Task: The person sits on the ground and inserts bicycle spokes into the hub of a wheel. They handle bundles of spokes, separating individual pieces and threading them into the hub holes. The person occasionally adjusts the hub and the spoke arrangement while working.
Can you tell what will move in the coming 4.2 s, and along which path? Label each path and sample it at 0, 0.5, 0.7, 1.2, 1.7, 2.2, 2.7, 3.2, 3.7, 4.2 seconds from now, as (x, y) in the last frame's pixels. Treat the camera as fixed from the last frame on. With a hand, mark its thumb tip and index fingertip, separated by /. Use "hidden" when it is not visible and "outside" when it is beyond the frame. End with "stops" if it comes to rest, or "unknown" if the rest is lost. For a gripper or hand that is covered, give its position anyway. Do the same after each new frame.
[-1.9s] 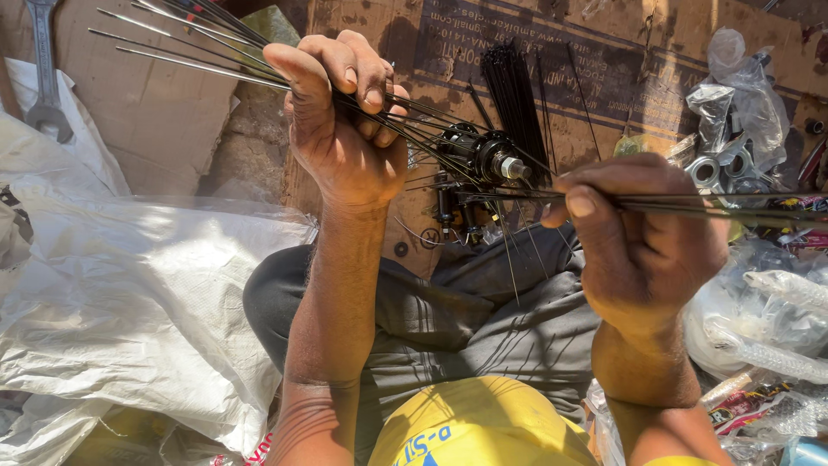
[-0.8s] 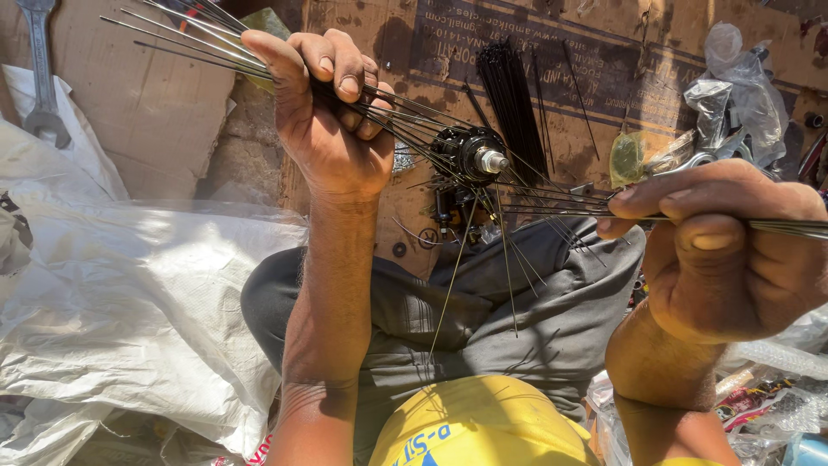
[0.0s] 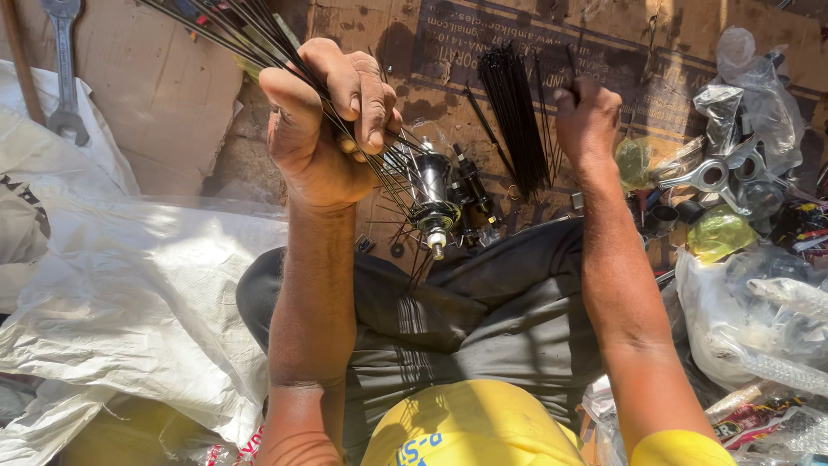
black hub laced with spokes: (431, 194) (478, 218) (472, 209) (502, 240) (515, 259) (482, 193) (490, 234) (506, 244) (469, 215) (502, 227)
left hand: (270, 90)/(344, 121) (455, 97)/(471, 159) (500, 102)/(522, 137) (605, 177)/(554, 178) (589, 49)/(546, 89) (413, 121)/(408, 125) (454, 79)/(456, 87) (527, 170)/(522, 129) (494, 177)/(501, 139) (521, 171)/(532, 128)
right hand: (561, 86)/(563, 91) (514, 71)/(480, 99) (479, 53)/(464, 63) (546, 49)/(517, 53) (550, 246)/(509, 156) (752, 160)/(613, 166) (709, 150)/(574, 189) (575, 141)/(541, 129) (469, 197)/(469, 162) (549, 155)/(550, 161)

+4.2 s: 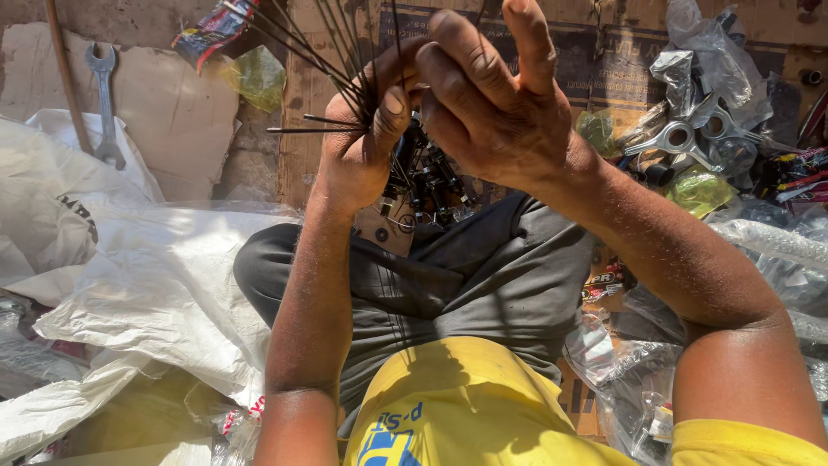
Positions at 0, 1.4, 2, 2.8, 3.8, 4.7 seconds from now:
black hub laced with spokes: (409, 153) (414, 156) (424, 141) (468, 150) (461, 116) (431, 143)
left hand: (402, 93)/(422, 66) (408, 76)/(422, 60) (465, 121)/(409, 26) (446, 71)/(475, 59) (426, 181)/(415, 165) (450, 136)/(424, 65)
right hand: (437, 84)/(437, 88) (412, 169)/(440, 92) (493, 93)/(480, 41) (522, 52)/(508, 16) (566, 20)/(521, 36) (413, 81)/(393, 56)

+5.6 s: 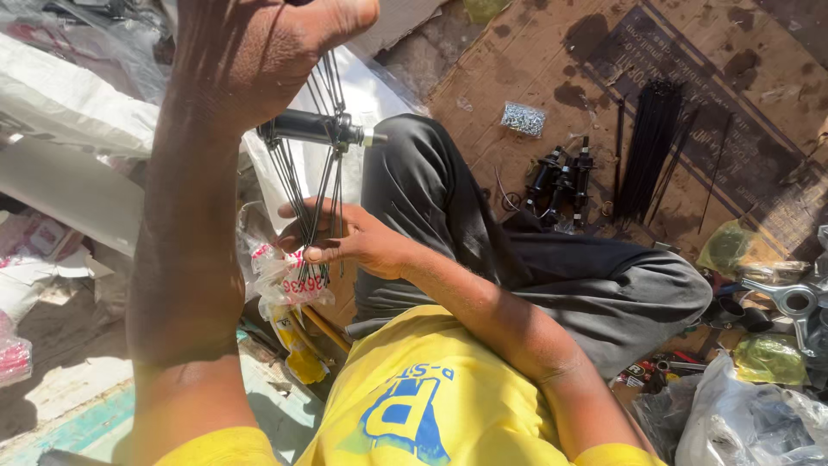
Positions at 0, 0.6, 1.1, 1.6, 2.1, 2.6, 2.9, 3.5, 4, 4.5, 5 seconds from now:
black hub laced with spokes: (308, 127) (195, 254) (271, 288) (307, 270) (296, 224) stops
bare black bicycle hub: (543, 177) (543, 177) (543, 177) (543, 177) (543, 177) (495, 152) (494, 127) (508, 69) (502, 65) (503, 70) (527, 26)
handful of black spokes: hidden hidden hidden hidden hidden hidden hidden (592, 100) (611, 95) (653, 96) (655, 37)
left hand: (318, 26)/outside (150, 189)/(119, 175) (272, 236)/(260, 235) (286, 199)/(264, 190) (504, 96)/(501, 93) (500, 159)/(479, 159) (497, 144)/(478, 133) (513, 54)/(511, 59) (501, 43)/(496, 52) (501, 42)/(503, 57) (538, 23)/(542, 16)
right hand: (311, 258)/(283, 210) (285, 316)/(279, 314) (302, 352)/(313, 339) (455, 164)/(438, 149) (577, 103)/(593, 94) (588, 94)/(631, 73) (602, 95)/(640, 99) (594, 100)/(601, 97) (607, 86)/(607, 87) (648, 92)/(647, 89) (658, 35)/(646, 32)

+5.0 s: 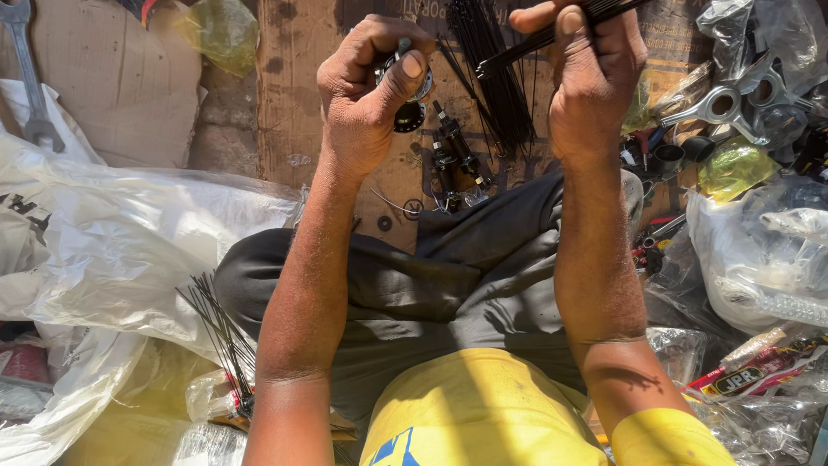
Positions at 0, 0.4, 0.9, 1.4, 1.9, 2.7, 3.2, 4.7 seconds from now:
bare black bicycle hub: (406, 93) (401, 67) (386, 38) (409, 53) (425, 61) (440, 78) (432, 93) (389, 57)
handful of black spokes: (569, 23) (552, 21) (422, 70) (452, 60) (588, 30) (551, 23) (590, 9) (591, 57)
left hand: (418, 67)/(418, 46) (357, 72)/outside (372, 69)/outside (391, 100)/outside (392, 101)/(416, 9) (436, 70)/(461, 19) (458, 83)/(432, 69) (417, 37)/(407, 16)
right hand: (574, 21)/(556, 17) (534, 45)/(520, 51) (412, 71)/(422, 73) (424, 83)/(435, 70) (528, 31)/(530, 29) (491, 53)/(486, 59) (579, 12)/(591, 17) (503, 53)/(494, 46)

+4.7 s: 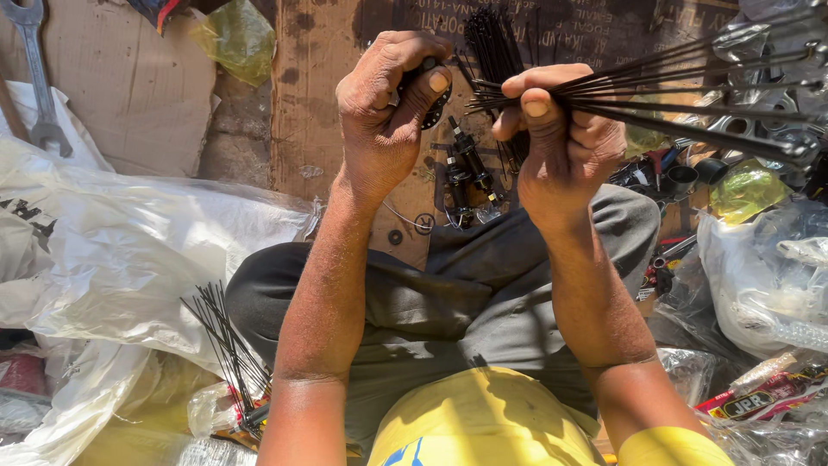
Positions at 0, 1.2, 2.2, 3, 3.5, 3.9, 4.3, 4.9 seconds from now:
bare black bicycle hub: (420, 91) (426, 91) (422, 91) (395, 90) (406, 84) (400, 89) (401, 92) (400, 84)
handful of black spokes: (621, 98) (554, 125) (558, 105) (615, 117) (585, 123) (579, 98) (577, 119) (506, 87)
left hand: (448, 72)/(440, 53) (459, 79)/(451, 60) (453, 76)/(451, 54) (394, 69)/(378, 44) (434, 76)/(413, 63) (427, 73)/(409, 69) (436, 79)/(417, 75) (438, 80)/(427, 70)
right hand: (534, 91)/(524, 84) (482, 104)/(476, 95) (494, 93)/(494, 94) (532, 102)/(524, 92) (499, 92)/(486, 84) (492, 91)/(487, 88) (493, 91)/(478, 82) (489, 95)/(479, 86)

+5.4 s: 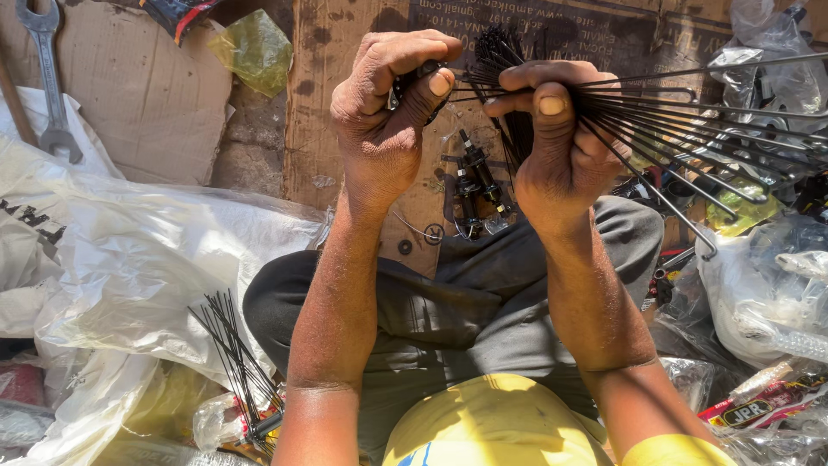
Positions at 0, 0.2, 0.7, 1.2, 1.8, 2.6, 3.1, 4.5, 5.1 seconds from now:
handful of black spokes: (627, 114) (627, 108) (585, 102) (634, 111) (631, 103) (598, 94) (582, 84) (557, 91) (588, 89)
left hand: (449, 77)/(443, 51) (447, 79)/(442, 53) (461, 79)/(454, 52) (425, 65)/(428, 53) (449, 77)/(448, 60) (450, 78)/(430, 69) (454, 87)/(436, 78) (441, 73)/(432, 47) (445, 77)/(438, 52)
right hand: (554, 94)/(530, 81) (552, 89)/(527, 80) (504, 89)/(488, 76) (563, 98)/(537, 84) (560, 79)/(536, 65) (519, 89)/(501, 82) (504, 82)/(485, 73) (479, 97)/(466, 85) (512, 85)/(495, 77)

